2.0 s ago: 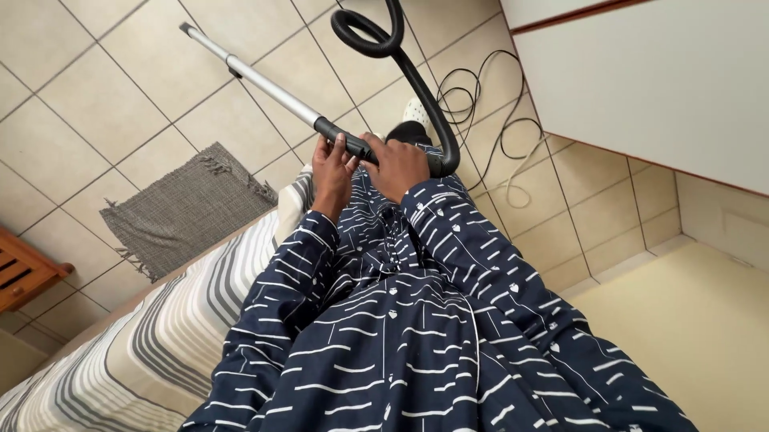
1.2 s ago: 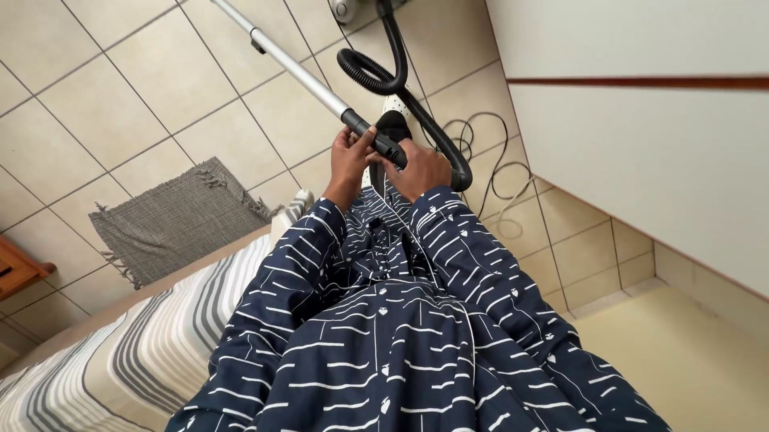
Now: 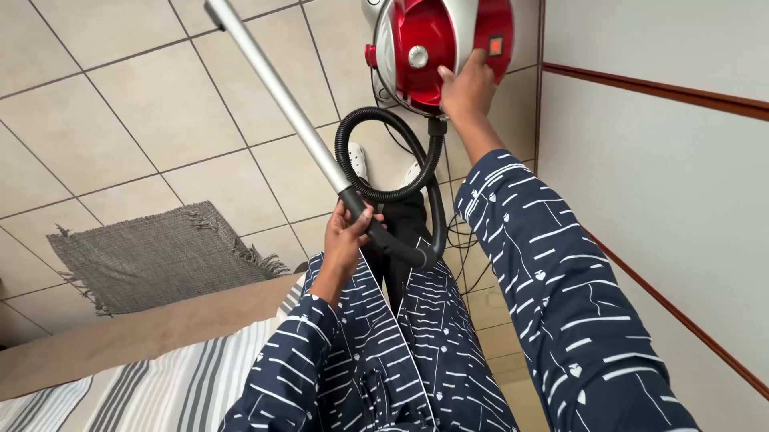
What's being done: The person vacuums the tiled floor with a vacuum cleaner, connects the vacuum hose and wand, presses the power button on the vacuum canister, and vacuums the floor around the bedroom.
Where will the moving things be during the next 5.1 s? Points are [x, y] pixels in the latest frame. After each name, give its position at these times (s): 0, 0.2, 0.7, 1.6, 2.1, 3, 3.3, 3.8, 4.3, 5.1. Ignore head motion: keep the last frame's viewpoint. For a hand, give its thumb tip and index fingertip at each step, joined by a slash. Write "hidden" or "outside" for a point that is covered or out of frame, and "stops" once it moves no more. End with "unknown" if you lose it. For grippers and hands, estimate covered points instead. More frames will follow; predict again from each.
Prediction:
silver vacuum wand with black handle: [286, 102] [300, 91] [313, 126] [270, 195] [274, 190] [261, 178] [292, 177] [374, 324] outside [662, 379]
red and silver vacuum canister: [441, 43] [437, 50] [399, 60] [363, 121] stops
black ribbed vacuum hose: [384, 116] [390, 119] [438, 186] [489, 127] [488, 136] [523, 353] outside [596, 309] [573, 336] [528, 397]
left hand: [369, 212]/[361, 195] [384, 213]/[377, 196] [389, 232]/[387, 213] [383, 265]/[372, 231] [355, 273]/[359, 243] [366, 276]/[369, 264] [352, 288]/[356, 287] [444, 407]/[413, 314] outside outside/[600, 388]
right hand: [443, 73]/[469, 62] [444, 83]/[462, 65] [428, 90]/[411, 62] [498, 224]/[539, 206] [521, 210]/[515, 218] outside/[532, 424] outside [624, 379]/[588, 330] [566, 368]/[584, 315] [620, 396]/[655, 402]

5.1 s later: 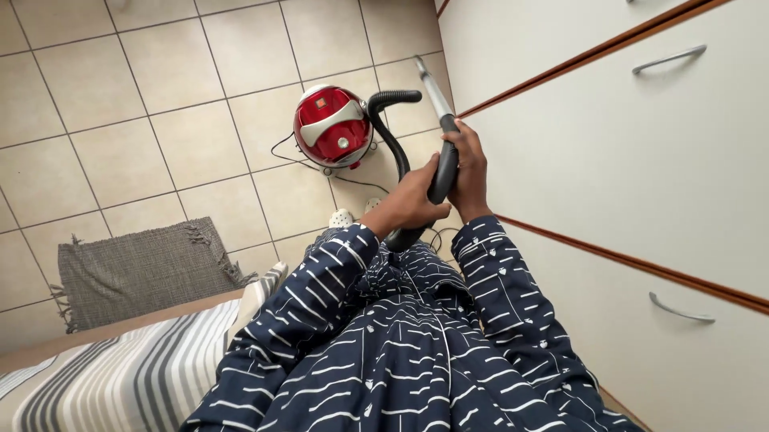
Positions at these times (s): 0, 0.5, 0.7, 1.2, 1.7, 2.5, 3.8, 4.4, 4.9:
silver vacuum wand with black handle: [440, 106] [464, 155] [472, 189] [458, 221] [391, 221] [273, 114] [297, 141] [319, 190] [346, 198]
red and silver vacuum canister: [333, 126] [333, 126] [333, 126] [333, 126] [333, 126] [333, 126] [340, 161] [368, 191] [372, 190]
black ribbed vacuum hose: [394, 146] [384, 68] [385, 76] [435, 124] [420, 124] [454, 64] [424, 121] [400, 226] [410, 240]
left hand: [447, 208]/[434, 149] [398, 142]/[401, 114] [387, 172]/[370, 167] [437, 221]/[462, 225] [401, 196]/[423, 192] [324, 151]/[325, 145] [344, 196]/[340, 181] [359, 253]/[355, 231] [379, 246]/[375, 218]
right hand: [442, 147]/[447, 129] [447, 154]/[467, 153] [451, 161]/[473, 167] [446, 206]/[465, 203] [430, 203]/[443, 188] [354, 185]/[370, 179] [349, 193]/[351, 184] [359, 258]/[362, 251] [373, 263]/[376, 253]

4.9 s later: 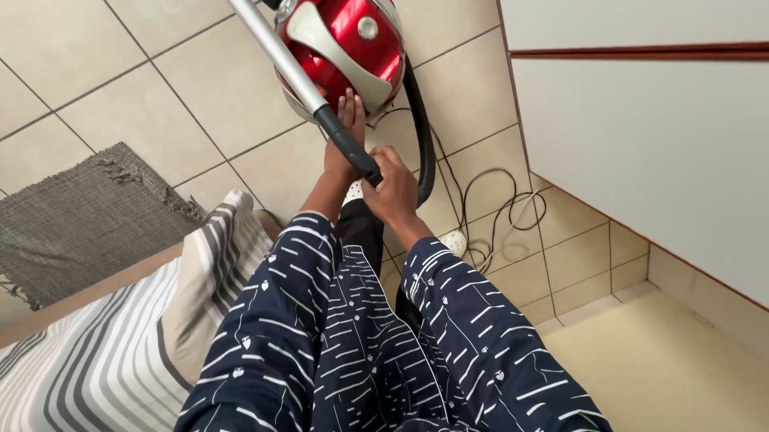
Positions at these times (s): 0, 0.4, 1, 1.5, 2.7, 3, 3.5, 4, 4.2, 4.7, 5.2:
silver vacuum wand with black handle: [286, 64] [313, 89] [446, 160] [430, 189] [547, 353] [541, 374] [521, 364] [436, 344] [432, 342] [523, 313] [525, 295]
red and silver vacuum canister: [342, 50] [347, 61] [409, 153] [459, 247] [468, 297] [487, 331] [500, 341] [489, 328] stops
black ribbed vacuum hose: [422, 126] [436, 143] [522, 165] [490, 196] [499, 310] [504, 354] [510, 356] [541, 352] [534, 333] [546, 379] [540, 367]
left hand: [371, 146]/[354, 98] [398, 168]/[366, 106] [454, 246]/[432, 203] [415, 241]/[430, 239] [539, 385]/[531, 392] [541, 397]/[537, 410] [529, 381]/[524, 390] [458, 356]/[475, 362] [441, 354]/[460, 360] [487, 330]/[488, 347] [511, 365]/[496, 362]
right hand: [365, 179]/[367, 159] [380, 194]/[389, 188] [495, 231]/[510, 232] [489, 308]/[504, 284] outside/[551, 421] outside outside [557, 406]/[544, 388] [524, 377]/[518, 364] [474, 409]/[503, 388] [489, 392]/[518, 374]

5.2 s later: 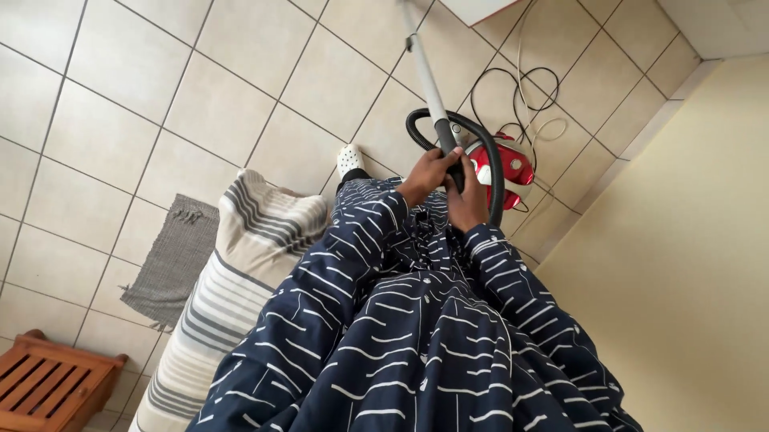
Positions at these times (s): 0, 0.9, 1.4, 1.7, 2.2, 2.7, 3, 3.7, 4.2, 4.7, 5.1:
silver vacuum wand with black handle: [427, 82] [445, 136] [406, 184] [413, 190] [443, 187] [467, 192] [463, 195] [442, 225] [435, 225] [434, 213] [437, 213]
black ribbed vacuum hose: [481, 133] [462, 181] [469, 190] [473, 194] [480, 202] [495, 208] [492, 210] [499, 189] [513, 173] stops
left hand: [458, 147]/[459, 160] [489, 157]/[494, 165] [449, 173]/[462, 178] [457, 175]/[470, 180] [484, 166]/[499, 167] [499, 168]/[512, 169] [489, 172]/[503, 169] [463, 200]/[474, 192] [458, 203]/[467, 193] [460, 192]/[470, 185] [464, 193]/[475, 187]
right hand: [447, 175]/[464, 148] [510, 193]/[508, 163] [483, 212]/[470, 186] [493, 214]/[482, 190] [533, 204]/[515, 181] [554, 206]/[535, 184] [554, 211]/[532, 190] [524, 228]/[497, 214] [516, 224]/[490, 212] [519, 220]/[496, 200] [509, 212]/[524, 206]

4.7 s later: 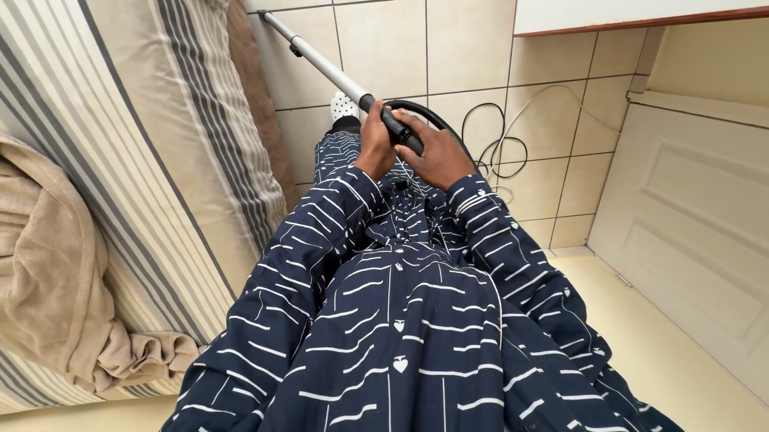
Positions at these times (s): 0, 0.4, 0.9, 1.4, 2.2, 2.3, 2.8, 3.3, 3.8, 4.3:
silver vacuum wand with black handle: [333, 73] [336, 81] [337, 84] [326, 83] [318, 76] [319, 73] [348, 72] [363, 75] [328, 77] [302, 75]
black ribbed vacuum hose: [430, 114] [429, 119] [435, 124] [432, 125] [425, 122] [429, 122] [413, 116] [374, 122] [421, 124] [429, 126]
left hand: [375, 100]/[388, 106] [377, 104]/[391, 111] [374, 109]/[391, 118] [365, 110]/[381, 117] [360, 107]/[375, 115] [359, 107]/[375, 114] [394, 109]/[407, 122] [405, 111]/[418, 126] [368, 106]/[385, 116] [339, 108]/[361, 115]
right hand: [397, 150]/[398, 110] [397, 138]/[412, 154] [399, 144]/[411, 160] [384, 140]/[401, 157] [373, 135]/[390, 159] [371, 135]/[392, 160] [407, 136]/[415, 163] [419, 142]/[426, 173] [383, 135]/[398, 158] [355, 129]/[374, 149]

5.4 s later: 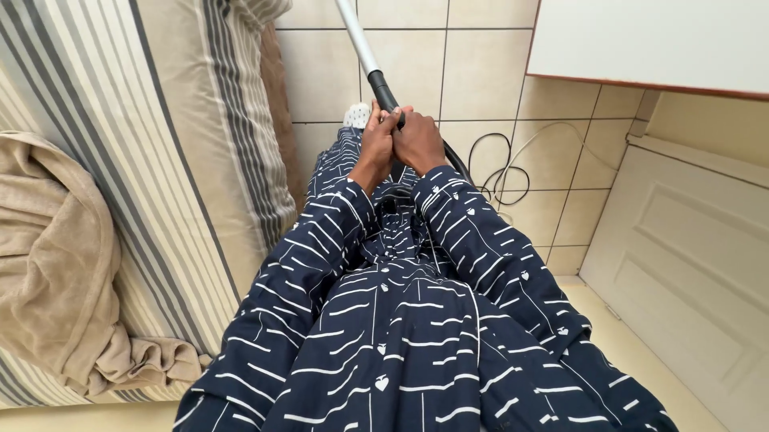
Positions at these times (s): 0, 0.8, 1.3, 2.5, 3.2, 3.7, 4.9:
silver vacuum wand with black handle: [361, 42] outside outside outside outside outside outside
black ribbed vacuum hose: [457, 162] [400, 80] hidden [468, 138] [448, 98] [433, 67] hidden
left hand: [396, 109]/[388, 95] [318, 12]/[306, 4] [408, 52]/[407, 35] [529, 97]/[519, 80] [488, 7]/[475, 8] [496, 16]/[485, 14] [480, 100]/[462, 95]
right hand: [386, 113]/[401, 128] [301, 5]/[325, 37] [387, 35]/[401, 70] [521, 63]/[509, 96] outside/[460, 11] outside/[465, 29] [460, 72]/[444, 103]

